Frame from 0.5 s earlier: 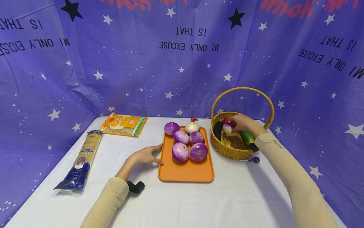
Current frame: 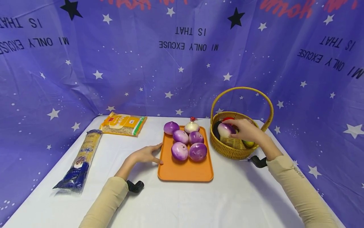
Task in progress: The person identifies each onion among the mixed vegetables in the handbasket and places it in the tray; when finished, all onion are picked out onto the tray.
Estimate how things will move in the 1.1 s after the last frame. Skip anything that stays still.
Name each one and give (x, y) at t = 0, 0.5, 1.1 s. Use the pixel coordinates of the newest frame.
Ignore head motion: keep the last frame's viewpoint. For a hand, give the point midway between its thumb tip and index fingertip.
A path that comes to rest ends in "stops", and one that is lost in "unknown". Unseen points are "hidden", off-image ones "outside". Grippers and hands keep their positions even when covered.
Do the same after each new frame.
purple and white onion: (225, 130) (209, 148) (192, 166)
right hand: (225, 131) (210, 149) (193, 168)

